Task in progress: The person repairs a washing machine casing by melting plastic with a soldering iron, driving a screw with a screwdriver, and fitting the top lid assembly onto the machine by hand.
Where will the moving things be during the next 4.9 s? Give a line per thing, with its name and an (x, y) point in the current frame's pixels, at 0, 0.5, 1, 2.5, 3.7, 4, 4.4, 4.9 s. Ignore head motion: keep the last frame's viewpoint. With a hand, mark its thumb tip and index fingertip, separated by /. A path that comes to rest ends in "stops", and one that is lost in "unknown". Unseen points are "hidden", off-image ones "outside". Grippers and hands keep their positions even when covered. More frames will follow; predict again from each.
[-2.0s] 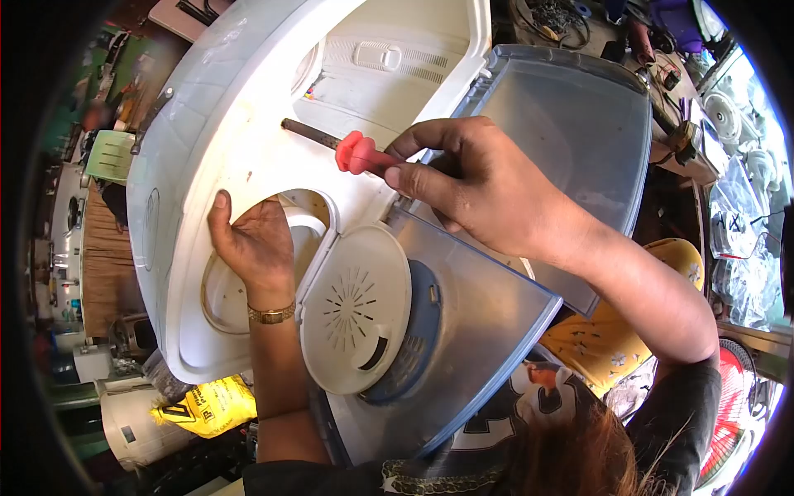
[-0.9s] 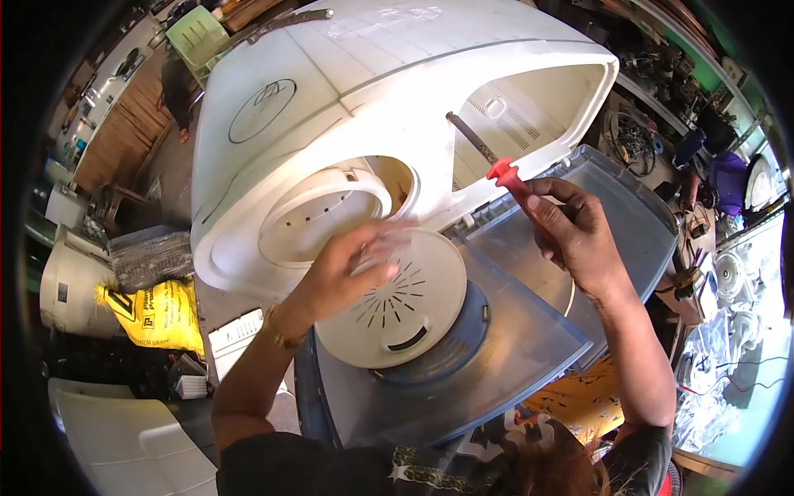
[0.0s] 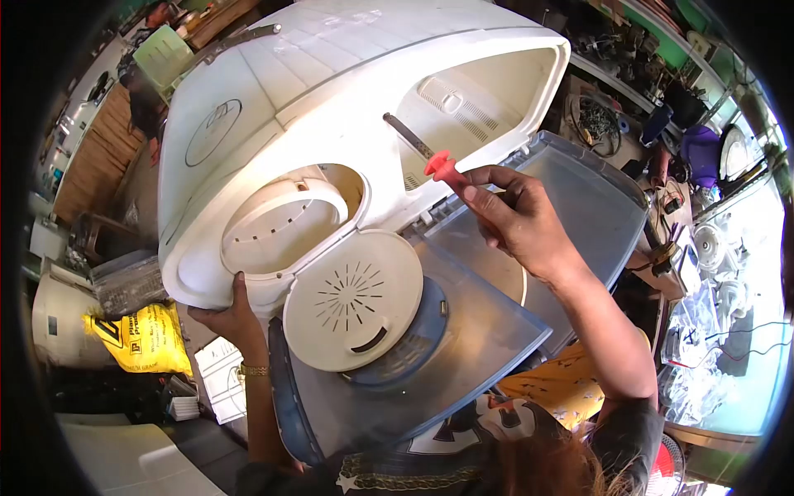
red-handled soldering iron: (444, 169) (439, 162) (414, 174) (425, 175) stops
left hand: (240, 272)/(196, 283) (239, 268)/(190, 276) (233, 264)/(203, 285) (322, 259)/(303, 249) (324, 250)/(307, 256) stops
right hand: (465, 189)/(460, 189) (457, 183)/(451, 186) (432, 197)/(426, 195) (445, 193)/(436, 194) (442, 195)/(439, 197) (447, 199)/(445, 193) (446, 206)/(446, 199) (442, 205)/(440, 192)

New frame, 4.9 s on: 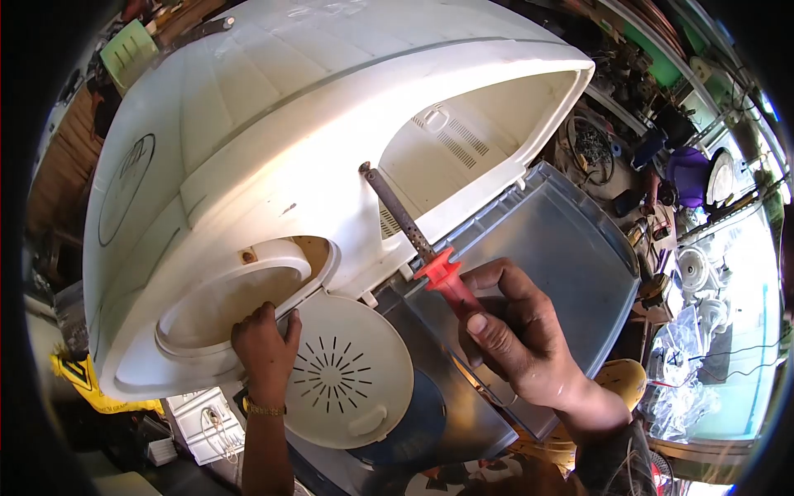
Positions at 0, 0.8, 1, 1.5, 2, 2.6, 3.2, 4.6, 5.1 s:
left hand: (292, 312)/(273, 319) (293, 311)/(273, 313) (292, 311)/(272, 311) (292, 312)/(273, 307) (291, 312)/(271, 303) (291, 311)/(271, 304) (292, 312)/(274, 310) (307, 219)/(287, 185) (277, 217)/(284, 218)

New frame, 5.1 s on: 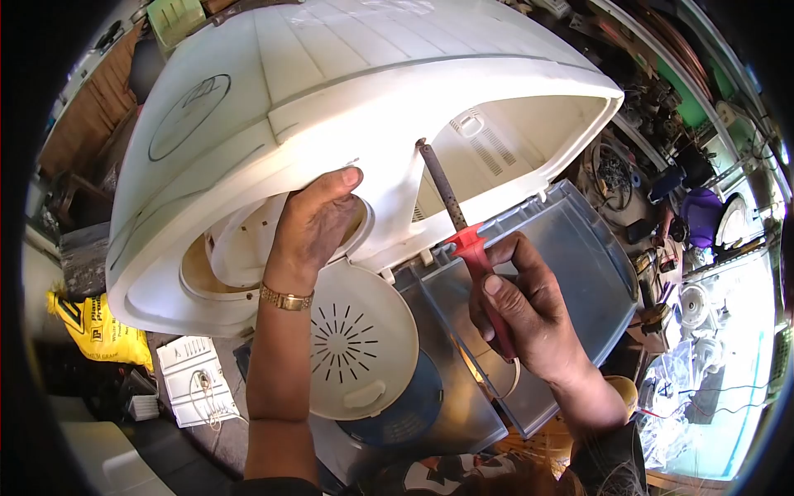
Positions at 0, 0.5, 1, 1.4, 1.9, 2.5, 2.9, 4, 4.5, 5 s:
red-handled soldering iron: (469, 244) (468, 244) (468, 244) (468, 243) (467, 243) (469, 250) (473, 251) (479, 250) (480, 257) (477, 251)
left hand: (333, 176)/(340, 178) (317, 172)/(351, 161) (324, 183)/(345, 150) (332, 190)/(349, 150) (330, 184)/(348, 148) (363, 183)/(360, 153) (349, 187)/(360, 160) (307, 194)/(325, 214) (304, 203)/(315, 223) (310, 208)/(317, 224)

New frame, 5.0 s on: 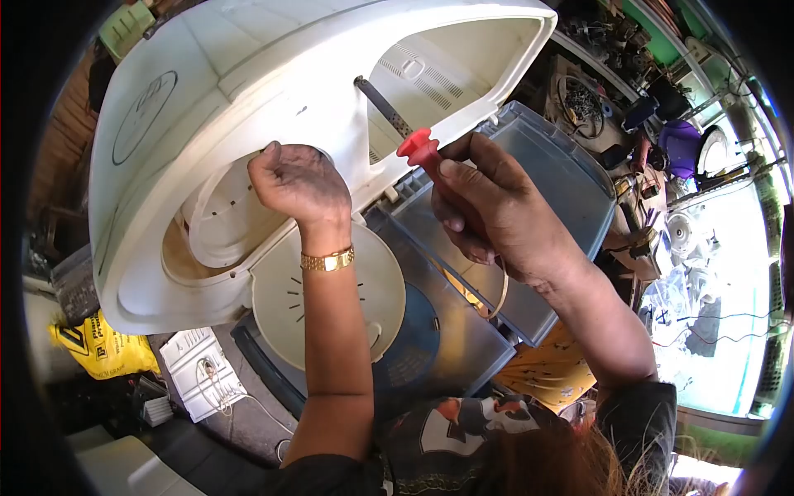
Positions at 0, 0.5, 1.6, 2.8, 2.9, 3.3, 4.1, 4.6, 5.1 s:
red-handled soldering iron: (421, 149) (414, 144) (403, 120) (399, 116) (400, 114) (401, 105) (421, 56) (426, 49) (423, 58)
translucent blue top lid assembly: (443, 273) (443, 273) (443, 273) (443, 273) (443, 273) (435, 265) (386, 188) stops
left hand: (269, 148)/(277, 161) (273, 139)/(282, 141) (320, 160)/(283, 129) (138, 315)/(135, 308) (185, 314)/(202, 297) (250, 348)/(263, 335) (231, 282)/(266, 279) (251, 270)/(264, 268) (237, 256)/(263, 287)
right hand: (444, 162)/(433, 170) (439, 151)/(427, 163) (422, 125)/(414, 140) (413, 122)/(408, 138) (414, 120)/(407, 134) (410, 114)/(409, 128) (426, 51)/(428, 70) (413, 45)/(430, 67) (418, 52)/(434, 77)

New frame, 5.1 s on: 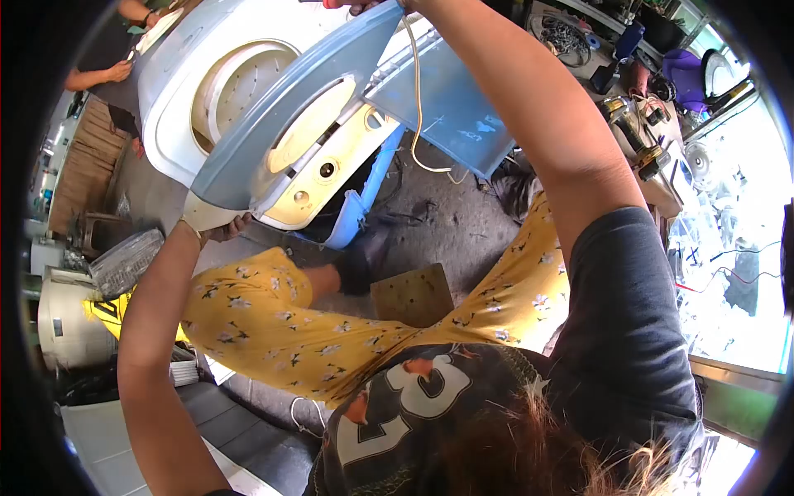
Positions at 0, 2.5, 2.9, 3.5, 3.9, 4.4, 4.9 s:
red-handled soldering iron: (333, 4) hidden hidden outside stops
translucent blue top lid assembly: (347, 109) hidden (402, 156) (408, 155) (409, 166) (419, 138) (419, 138)

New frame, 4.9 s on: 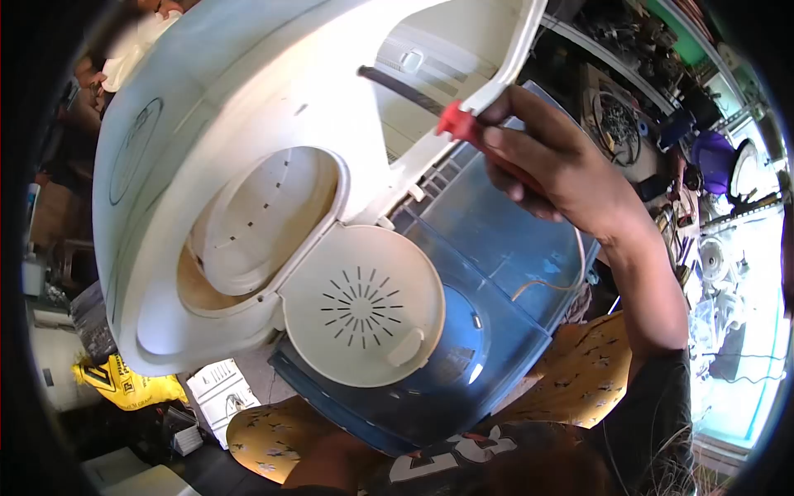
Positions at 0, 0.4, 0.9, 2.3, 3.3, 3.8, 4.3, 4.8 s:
red-handled soldering iron: (459, 123) (460, 127) (461, 127) (602, 205) (572, 189) (568, 190) stops
left hand: (327, 356)/(348, 345) (344, 370)/(361, 355) (370, 386)/(382, 367) (373, 463)/(364, 395) (497, 72)/(475, 8) (504, 75)/(472, 8) (511, 78)/(468, 6) (494, 75)/(463, 3)
right hand: (484, 128)/(478, 142) (484, 138)/(481, 141) (479, 133)/(479, 136) (619, 230)/(608, 216) (596, 216)/(595, 196) (591, 214)/(589, 197) (589, 211)/(585, 199) (588, 211)/(591, 201)

